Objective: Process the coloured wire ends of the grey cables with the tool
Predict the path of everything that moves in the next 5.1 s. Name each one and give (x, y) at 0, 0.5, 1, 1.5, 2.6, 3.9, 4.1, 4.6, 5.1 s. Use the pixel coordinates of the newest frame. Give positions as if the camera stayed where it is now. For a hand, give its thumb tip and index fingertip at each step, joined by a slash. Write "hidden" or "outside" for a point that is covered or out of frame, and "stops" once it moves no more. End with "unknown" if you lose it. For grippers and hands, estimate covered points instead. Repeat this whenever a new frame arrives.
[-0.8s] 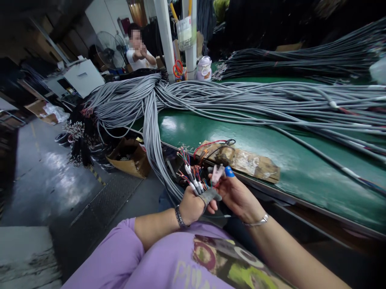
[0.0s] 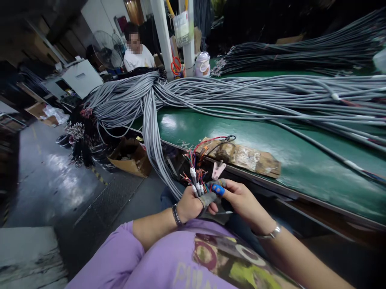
bunch of grey cables with coloured wire ends: (198, 185) (199, 185) (196, 184) (191, 183) (198, 178) (195, 178) (193, 180) (205, 190) (197, 184)
left hand: (218, 193)/(216, 204) (221, 195)/(215, 204) (216, 189)/(215, 204) (210, 185)/(212, 199) (220, 185)/(218, 194) (216, 181)/(216, 191) (214, 182)/(215, 193) (225, 202)/(217, 211) (216, 189)/(214, 200)
right hand: (213, 187)/(212, 190) (209, 191)/(213, 193) (214, 187)/(218, 193) (213, 189)/(217, 193) (226, 161)/(214, 171) (225, 160)/(209, 171) (228, 162)/(213, 172) (210, 193)/(211, 195) (218, 191)/(218, 193)

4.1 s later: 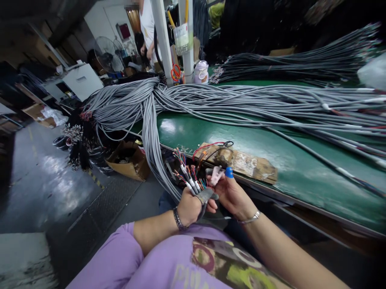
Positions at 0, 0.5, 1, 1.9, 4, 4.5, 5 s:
bunch of grey cables with coloured wire ends: (192, 185) (204, 195) (196, 189) (198, 193) (197, 184) (192, 188) (194, 186)
left hand: (213, 187)/(214, 198) (224, 207)/(216, 217) (215, 195)/(213, 206) (216, 201)/(214, 210) (218, 189)/(219, 198) (214, 192)/(216, 200) (215, 188)/(218, 197)
right hand: (227, 168)/(212, 177) (209, 198)/(210, 200) (217, 196)/(217, 199) (209, 187)/(211, 196) (224, 167)/(207, 178) (220, 167)/(214, 174) (225, 169)/(206, 179)

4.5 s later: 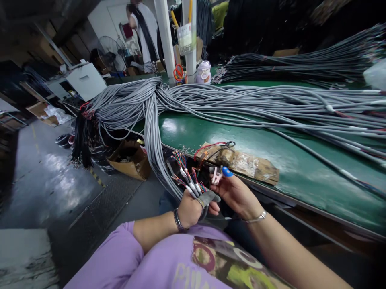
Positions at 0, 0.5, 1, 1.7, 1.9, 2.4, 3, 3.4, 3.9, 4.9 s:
bunch of grey cables with coloured wire ends: (193, 187) (195, 186) (195, 189) (193, 191) (198, 198) (171, 182) (191, 189) (197, 193) (190, 189) (194, 192)
left hand: (215, 192)/(217, 200) (217, 187)/(219, 197) (213, 191)/(215, 200) (213, 200)/(214, 206) (221, 216)/(214, 219) (192, 186)/(196, 190) (208, 196)/(203, 204) (218, 211)/(211, 210) (207, 194)/(206, 207) (212, 201)/(207, 210)
right hand: (222, 168)/(216, 174) (226, 169)/(208, 179) (229, 169)/(215, 177) (213, 193)/(209, 194) (204, 201)/(202, 204) (213, 204)/(209, 207) (206, 206)/(211, 211) (209, 196)/(211, 202) (212, 195)/(215, 201) (227, 182)/(224, 188)

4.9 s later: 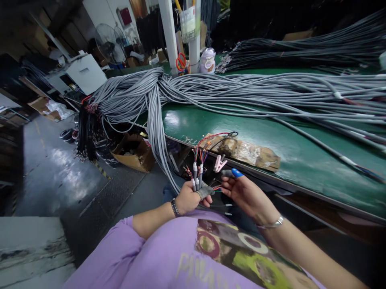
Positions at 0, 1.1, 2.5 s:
bunch of grey cables with coloured wire ends: (197, 180) (192, 177) (188, 176)
left hand: (214, 187)/(209, 196) (210, 182)/(208, 191) (207, 178)/(206, 187)
right hand: (229, 170)/(226, 176) (210, 179)/(214, 185) (209, 192)/(214, 192)

